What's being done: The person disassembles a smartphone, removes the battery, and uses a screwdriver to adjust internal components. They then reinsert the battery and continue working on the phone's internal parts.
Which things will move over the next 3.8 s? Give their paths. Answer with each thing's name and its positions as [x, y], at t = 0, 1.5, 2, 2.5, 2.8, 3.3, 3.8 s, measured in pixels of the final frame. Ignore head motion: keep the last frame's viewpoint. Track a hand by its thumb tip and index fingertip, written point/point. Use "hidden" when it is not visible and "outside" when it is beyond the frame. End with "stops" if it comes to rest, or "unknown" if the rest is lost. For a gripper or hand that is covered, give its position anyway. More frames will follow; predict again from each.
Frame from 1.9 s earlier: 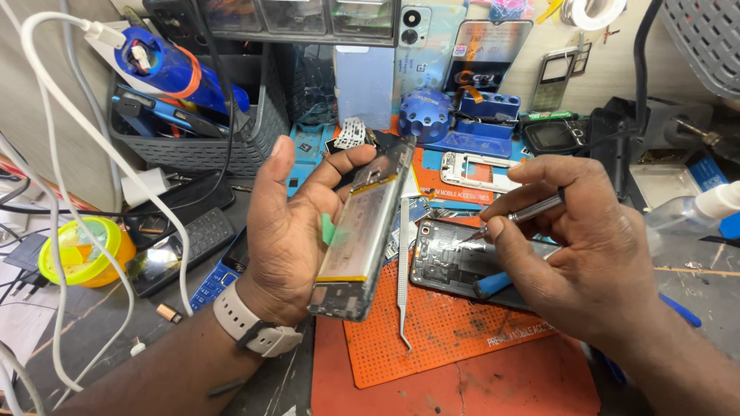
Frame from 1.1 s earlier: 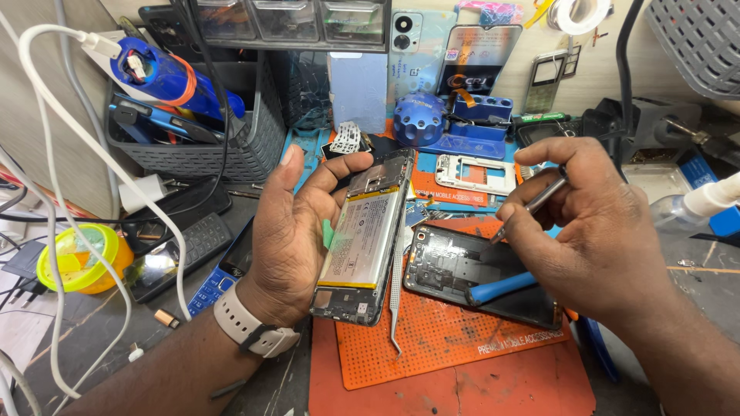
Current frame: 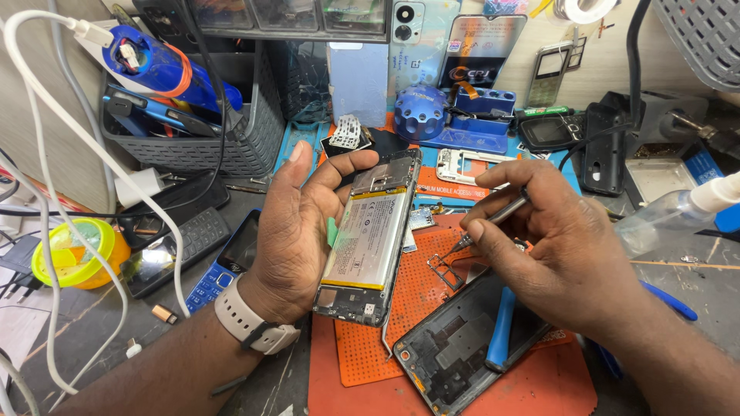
opened smartphone with exposed battery: [368, 238] [400, 266] [400, 268] [434, 283] [437, 286] [438, 286] [445, 293]
silver precision screwdriver: [483, 226] [501, 214] [498, 215] [488, 226] [487, 224] [486, 226] [485, 239]
left hand: [294, 143]/[379, 161] [424, 256]/[417, 250] [422, 257]/[414, 246] [413, 267]/[423, 206] [416, 264]/[431, 204] [414, 285]/[432, 200] [422, 297]/[442, 208]
right hand: [476, 231]/[481, 185] [496, 224]/[519, 180] [492, 225]/[514, 181] [481, 245]/[509, 193] [483, 245]/[511, 191] [478, 247]/[512, 194] [463, 255]/[510, 182]

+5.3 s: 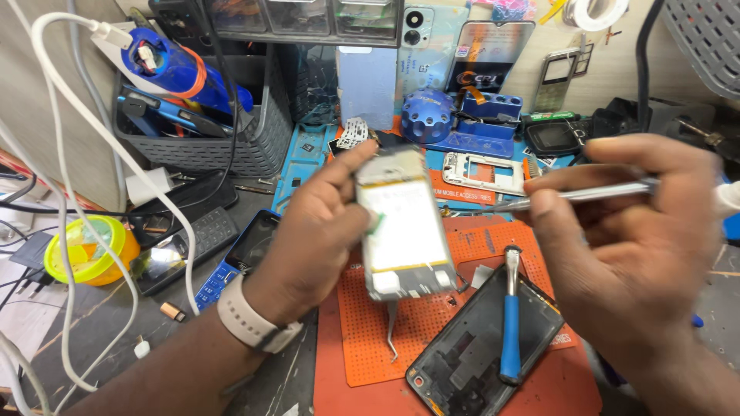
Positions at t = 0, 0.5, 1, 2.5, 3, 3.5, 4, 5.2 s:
opened smartphone with exposed battery: [402, 224] [376, 210] [379, 216] [394, 308] stops
silver precision screwdriver: [561, 198] [484, 235] [489, 233] [495, 222] stops
left hand: [372, 217]/[378, 147] [357, 202]/[353, 144] [341, 180]/[360, 146] [405, 291]/[429, 214] [404, 293]/[431, 216] [401, 296]/[435, 220] [399, 294]/[433, 222] [402, 293]/[429, 219]
right hand: [545, 199]/[601, 150] [472, 239]/[485, 195] [476, 240]/[492, 189] [482, 236]/[513, 186] [478, 234]/[508, 186] [478, 234]/[507, 188] [481, 233]/[514, 185] [475, 234]/[507, 190]

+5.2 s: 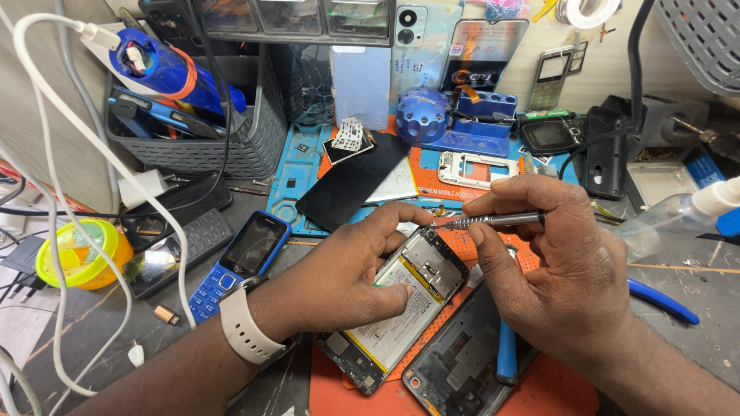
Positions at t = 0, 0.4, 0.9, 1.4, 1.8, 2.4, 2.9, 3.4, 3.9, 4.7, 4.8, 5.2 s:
opened smartphone with exposed battery: [393, 309] [393, 309] [394, 309] [394, 309] [394, 310] [396, 310] [396, 310] [400, 321] [405, 320] [406, 320] [408, 320] [388, 241]
silver precision screwdriver: [487, 221] [487, 220] [489, 222] [491, 234] [492, 235] [496, 219] [490, 220] [483, 226] [486, 229] [480, 226] [483, 226] [541, 201]
left hand: [399, 294]/[427, 218] [401, 295]/[442, 223] [402, 293]/[438, 221] [418, 254]/[422, 252] [413, 252]/[420, 254] [403, 244]/[425, 208] [398, 259]/[435, 225] [393, 273]/[438, 228] [395, 275]/[434, 225] [397, 275]/[434, 224] [397, 276]/[434, 226] [359, 207]/[366, 158]
right hand: [473, 234]/[504, 188] [472, 234]/[503, 189] [479, 231]/[511, 189] [480, 248]/[509, 194] [477, 248]/[507, 195] [486, 229]/[520, 180] [475, 229]/[510, 185] [471, 243]/[493, 190] [467, 244]/[489, 197] [468, 242]/[489, 202] [469, 247]/[493, 202] [518, 216]/[570, 153]

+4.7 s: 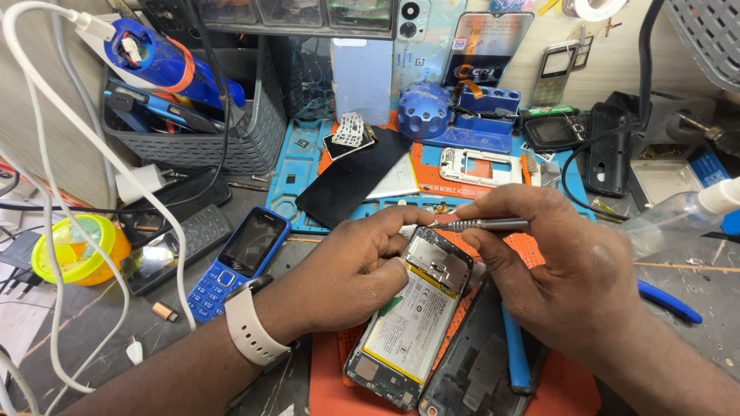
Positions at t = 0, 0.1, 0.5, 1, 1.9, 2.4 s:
opened smartphone with exposed battery: [409, 318] [410, 318] [390, 239] [379, 224] [401, 295] [402, 294]
silver precision screwdriver: [486, 224] [488, 224] [548, 199] [484, 227] [496, 229] [493, 234]
left hand: [400, 273]/[438, 222] [400, 274]/[437, 223] [362, 203]/[369, 154] [344, 192]/[346, 156] [425, 267]/[422, 256] [423, 266]/[418, 260]
right hand: [473, 240]/[495, 200] [474, 245]/[499, 200] [524, 214]/[579, 150] [475, 239]/[485, 183] [489, 246]/[517, 183] [480, 253]/[507, 194]

